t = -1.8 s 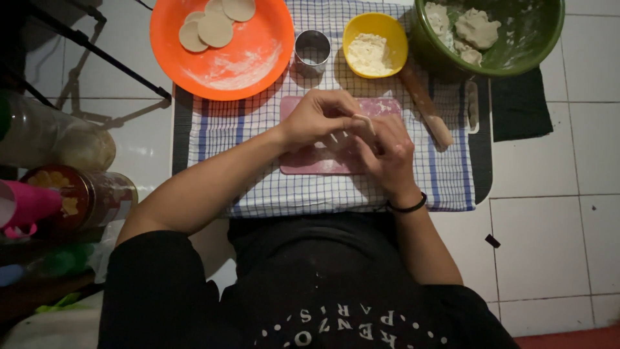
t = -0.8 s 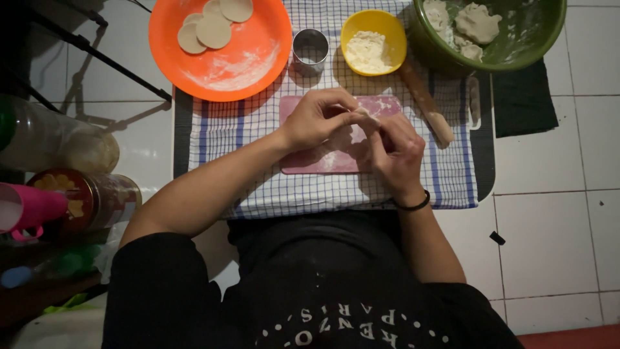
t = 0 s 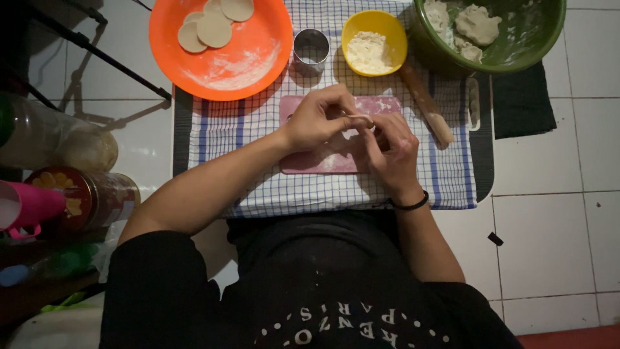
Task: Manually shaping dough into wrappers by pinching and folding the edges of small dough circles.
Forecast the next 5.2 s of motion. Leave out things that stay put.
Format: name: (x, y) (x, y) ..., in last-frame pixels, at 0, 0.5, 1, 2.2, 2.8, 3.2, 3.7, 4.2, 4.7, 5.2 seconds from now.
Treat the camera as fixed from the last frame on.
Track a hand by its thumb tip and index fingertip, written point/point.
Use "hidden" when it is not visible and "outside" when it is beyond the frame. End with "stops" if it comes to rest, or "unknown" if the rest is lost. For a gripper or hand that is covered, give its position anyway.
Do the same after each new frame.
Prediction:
left hand: (363, 123)/(357, 118) (365, 117)/(363, 108) (365, 114)/(361, 101) (362, 115)/(358, 111) (367, 131)/(368, 121) (365, 124)/(367, 115) (363, 115)/(364, 106) (365, 120)/(371, 109) (361, 117)/(363, 112) (364, 134)/(366, 118)
right hand: (361, 124)/(363, 122) (357, 125)/(363, 124) (357, 126)/(364, 126) (362, 127)/(368, 129) (359, 128)/(367, 135) (363, 123)/(366, 134) (349, 131)/(363, 126) (354, 129)/(364, 131) (353, 129)/(362, 129) (363, 129)/(366, 134)

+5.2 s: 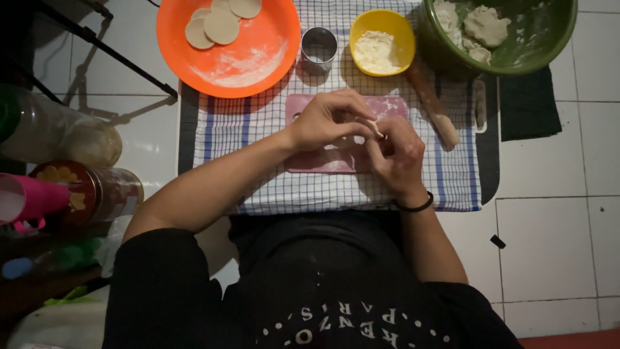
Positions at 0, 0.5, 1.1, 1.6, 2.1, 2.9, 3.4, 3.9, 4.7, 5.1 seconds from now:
small round dough wrapper: (374, 128) (371, 123) (370, 120) (370, 119) (364, 119) (369, 119) (366, 123) (366, 113) (371, 119) (371, 122)
left hand: (370, 135)/(371, 120) (375, 127)/(377, 121) (372, 127)/(370, 116) (374, 126)/(376, 106) (368, 121)/(371, 109) (366, 124)/(369, 112) (365, 125)/(366, 119) (368, 111)/(373, 100) (370, 119)/(373, 104) (369, 119)/(371, 112)
right hand: (368, 130)/(371, 135) (362, 129)/(366, 127) (369, 125)/(382, 102) (370, 126)/(373, 110) (360, 131)/(381, 100) (364, 128)/(375, 103) (362, 133)/(368, 106) (366, 126)/(386, 100) stops

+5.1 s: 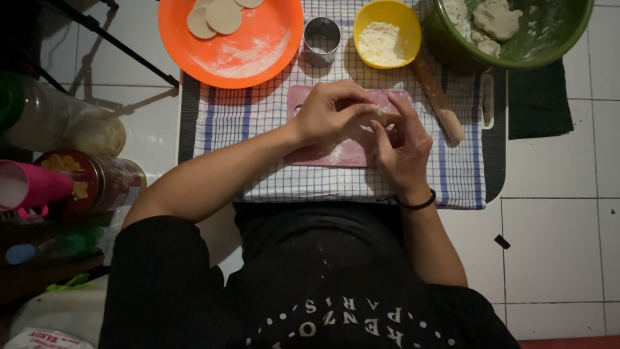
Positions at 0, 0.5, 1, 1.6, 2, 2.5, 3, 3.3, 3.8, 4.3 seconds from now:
left hand: (374, 112)/(375, 105) (375, 119)/(378, 103) (372, 116)/(372, 110) (372, 115)/(371, 107) (374, 113)/(372, 107) (372, 122)/(373, 111) (373, 117)/(369, 117) (373, 111)/(370, 111) (374, 109)/(380, 91) (373, 110)/(377, 99)

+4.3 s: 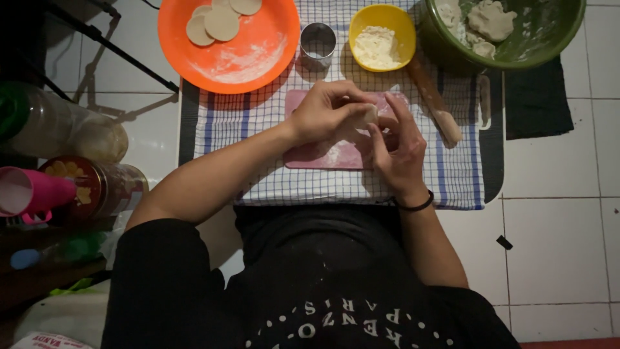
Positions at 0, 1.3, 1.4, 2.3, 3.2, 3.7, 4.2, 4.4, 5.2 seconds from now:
left hand: (371, 111)/(375, 100) (371, 113)/(373, 97) (370, 115)/(372, 97) (371, 115)/(372, 107) (369, 116)/(368, 114) (370, 123)/(371, 115) (369, 118)/(367, 113) (372, 127)/(375, 112) (370, 128)/(374, 117)
right hand: (369, 125)/(388, 94) (371, 122)/(395, 90) (370, 123)/(392, 91) (367, 124)/(385, 90) (371, 123)/(397, 91) (365, 129)/(387, 95) (361, 130)/(382, 96) (364, 129)/(382, 97) (366, 124)/(365, 132)

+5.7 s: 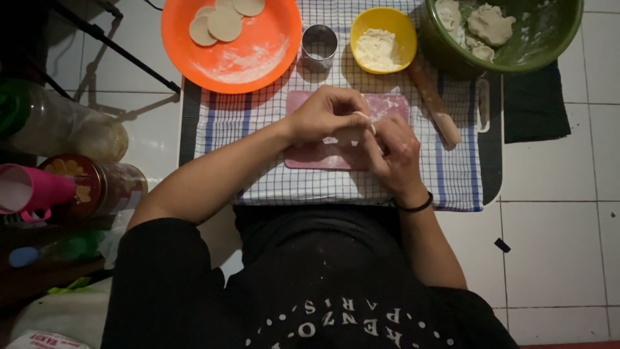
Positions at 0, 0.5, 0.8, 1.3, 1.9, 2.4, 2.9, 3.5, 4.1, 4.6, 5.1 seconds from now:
left hand: (370, 125)/(367, 124) (366, 121)/(367, 120) (366, 123)/(366, 123) (367, 118)/(363, 111) (368, 120)/(366, 112) (371, 127)/(373, 120) (370, 127)/(373, 117) (368, 120)/(372, 106) (370, 118)/(371, 105) (372, 102)/(372, 94) (370, 109)/(368, 103)
right hand: (361, 127)/(366, 141) (357, 131)/(369, 142) (367, 126)/(371, 144) (368, 124)/(370, 140) (364, 125)/(373, 143) (361, 127)/(369, 141) (358, 132)/(367, 146) (361, 129)/(368, 142) (369, 122)/(371, 138) (370, 122)/(368, 135) (384, 116)/(375, 127)

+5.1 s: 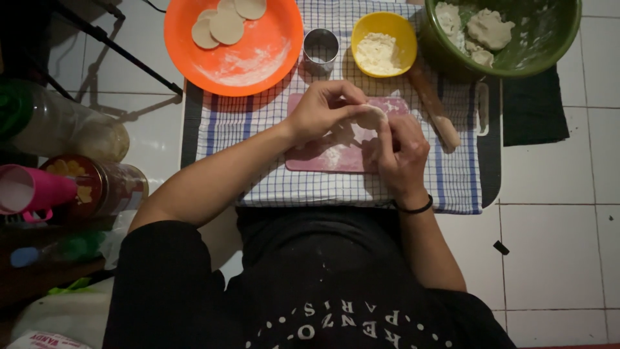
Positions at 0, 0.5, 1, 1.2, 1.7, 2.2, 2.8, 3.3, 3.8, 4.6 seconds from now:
small round dough wrapper: (371, 116) (372, 118) (374, 118) (373, 119) (369, 122) (370, 128) (369, 132) (366, 125) (367, 129) (363, 109)
left hand: (371, 112)/(369, 106) (368, 109)/(371, 101) (370, 115)/(377, 104) (372, 119)/(375, 109) (368, 117)/(370, 111) (370, 128)/(366, 126) (370, 139)/(370, 129) (367, 128)/(364, 123) (368, 138)/(371, 127) (362, 101)/(361, 103)
right hand: (385, 119)/(375, 129) (373, 125)/(369, 133) (372, 123)/(373, 139) (370, 124)/(372, 137) (364, 128)/(368, 135) (361, 132)/(372, 151) (365, 133)/(371, 149) (355, 135)/(370, 147) (363, 132)/(374, 159) (375, 125)/(378, 147)

